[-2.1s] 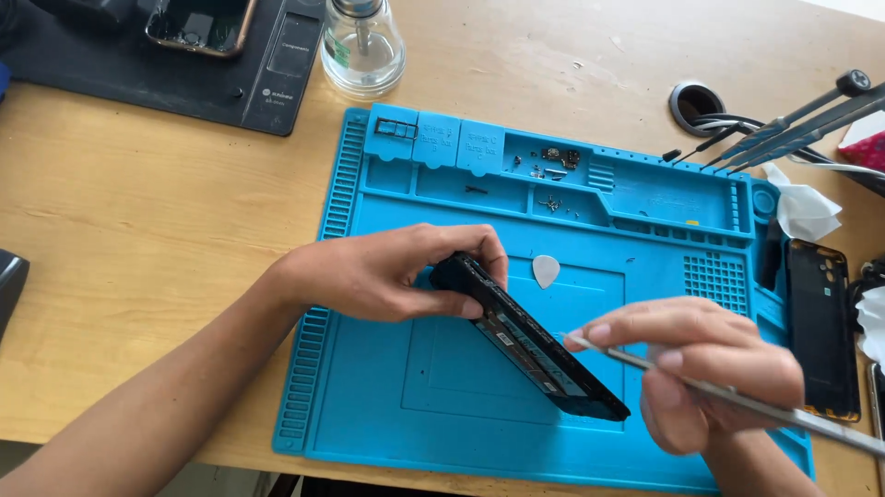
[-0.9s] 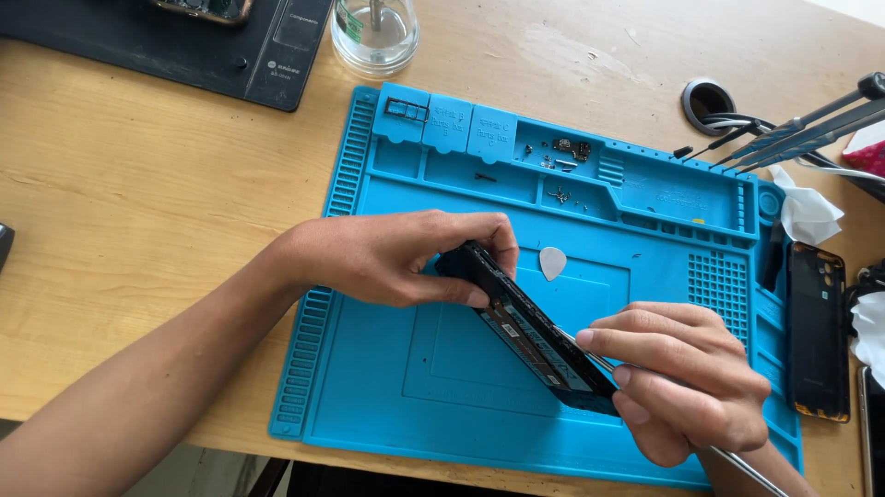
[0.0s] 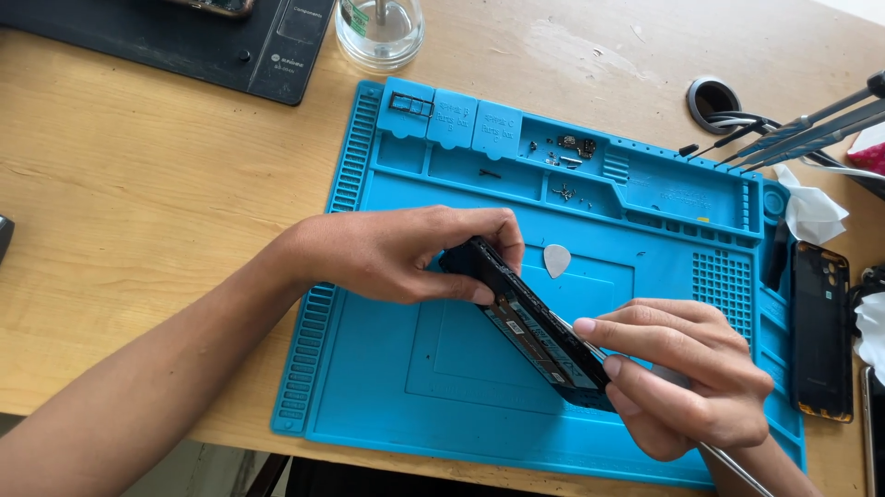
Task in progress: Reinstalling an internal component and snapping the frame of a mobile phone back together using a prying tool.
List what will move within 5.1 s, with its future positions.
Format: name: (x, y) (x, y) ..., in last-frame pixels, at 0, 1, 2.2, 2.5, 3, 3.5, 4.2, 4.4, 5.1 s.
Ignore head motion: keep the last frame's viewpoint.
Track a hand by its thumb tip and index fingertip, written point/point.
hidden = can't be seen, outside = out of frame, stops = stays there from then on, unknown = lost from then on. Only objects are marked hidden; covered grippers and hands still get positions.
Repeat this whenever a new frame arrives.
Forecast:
opened black smartphone: (531, 326) (542, 313) (556, 305) stops
metal tweezers: (666, 407) (726, 374) (750, 344) (763, 342) (763, 335) (760, 334) (765, 330) (762, 331) (755, 335)
left hand: (488, 300)/(515, 277) (495, 313)/(500, 279) (493, 313)/(534, 303) stops
right hand: (622, 363)/(612, 368) (631, 335)/(627, 325) (808, 319)/(716, 322) (854, 350)/(735, 322) (851, 331)/(726, 321) (835, 329)/(722, 313) (839, 318)/(727, 308) (832, 318)/(714, 313) (793, 322)/(703, 308)

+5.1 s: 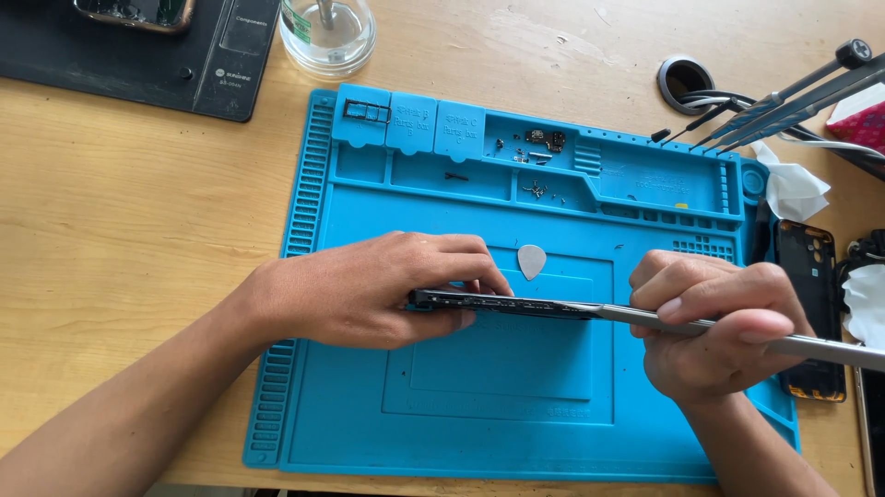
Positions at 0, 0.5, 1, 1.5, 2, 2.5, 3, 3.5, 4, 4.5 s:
metal tweezers: (730, 334) (720, 336) (712, 337) (709, 330) (704, 334) (684, 344) (692, 337) (686, 343) (657, 368) (646, 369)
right hand: (765, 321)/(678, 306) (738, 335)/(655, 310) (736, 342)/(642, 318) (738, 331)/(645, 313) (688, 345)/(625, 313) (590, 356)/(592, 315) (594, 335)/(597, 309) (589, 346)/(593, 315) (549, 372)/(563, 330) (537, 373)/(549, 325)

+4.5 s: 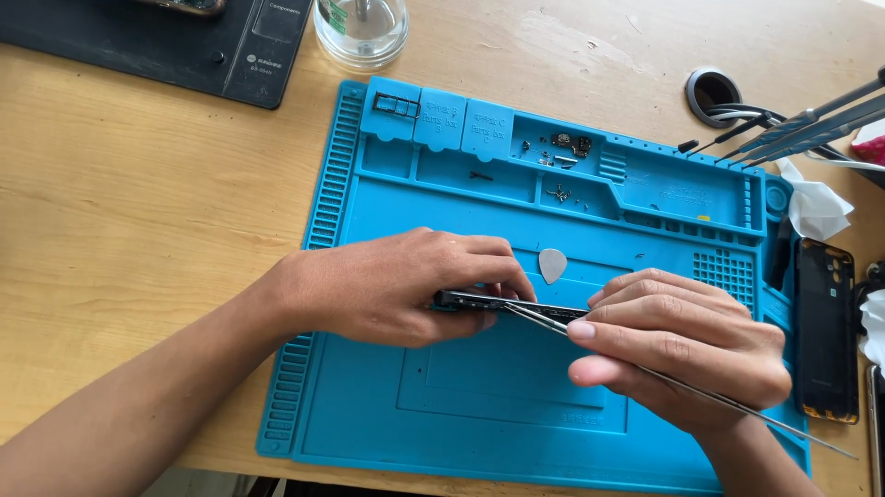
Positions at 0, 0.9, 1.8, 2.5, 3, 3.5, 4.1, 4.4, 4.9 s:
metal tweezers: (675, 380) (671, 371) (670, 364) (680, 359) (760, 206) (749, 191) (739, 204) (749, 194) (766, 195)
right hand: (562, 377)/(575, 329) (560, 369)/(571, 329) (566, 365)/(576, 324) (577, 345)/(586, 320) (689, 163)/(684, 170) (668, 159)/(671, 167) (648, 187)/(658, 167) (668, 191)/(671, 170) (677, 178)/(684, 164)

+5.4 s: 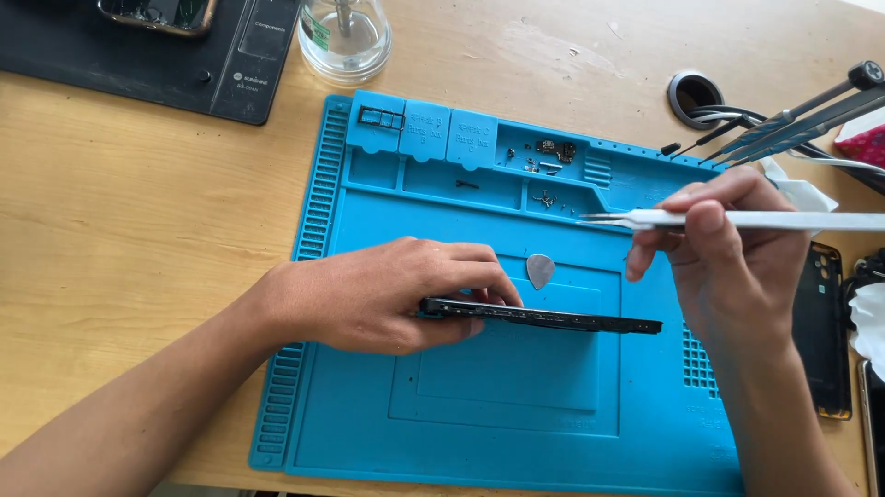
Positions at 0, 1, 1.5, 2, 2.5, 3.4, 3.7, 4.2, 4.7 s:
metal tweezers: (740, 220) (811, 323) (807, 321) (803, 316) (795, 321) (791, 315) (788, 317) (789, 312) (781, 319)
right hand: (705, 217)/(673, 210) (818, 295)/(773, 328) (839, 295)/(739, 323) (845, 297)/(738, 318) (779, 286)/(741, 302) (791, 286)/(720, 309) (779, 285)/(711, 311) (800, 286)/(720, 309) (752, 276)/(703, 312)

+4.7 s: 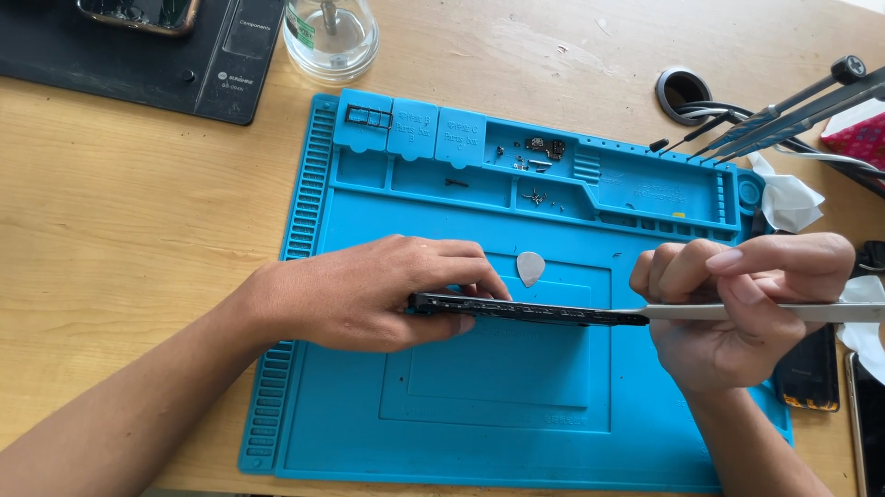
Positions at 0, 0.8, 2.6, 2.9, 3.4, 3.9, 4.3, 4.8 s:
metal tweezers: (767, 313) (759, 306) (591, 326) (699, 316) (746, 317) (743, 314) (742, 309) (736, 305)
left hand: (468, 325)/(506, 313) (470, 329)/(508, 316) (472, 326)/(513, 305) (480, 318)/(518, 300) (481, 321)/(520, 306) (480, 321)/(517, 305) stops
right hand: (739, 272)/(692, 308) (724, 273)/(686, 308) (604, 290)/(594, 306) (691, 276)/(662, 281) (703, 281)/(682, 294) (705, 278)/(674, 276) (701, 271)/(672, 268) (693, 271)/(665, 264)

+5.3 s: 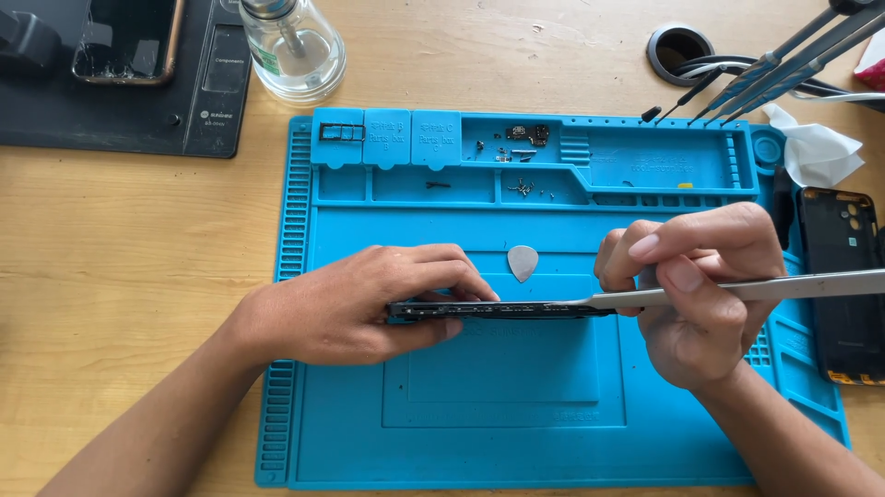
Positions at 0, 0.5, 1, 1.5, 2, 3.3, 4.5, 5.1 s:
metal tweezers: (726, 291) (726, 291) (726, 291) (726, 285) (711, 289) (705, 283) (700, 287) (697, 289)
right hand: (670, 257)/(645, 251) (669, 259)/(657, 253) (669, 257)/(654, 251) (668, 252)/(650, 246) (650, 258)/(628, 256) (636, 253)/(623, 243) (628, 262)/(615, 253) (616, 266)/(612, 254)

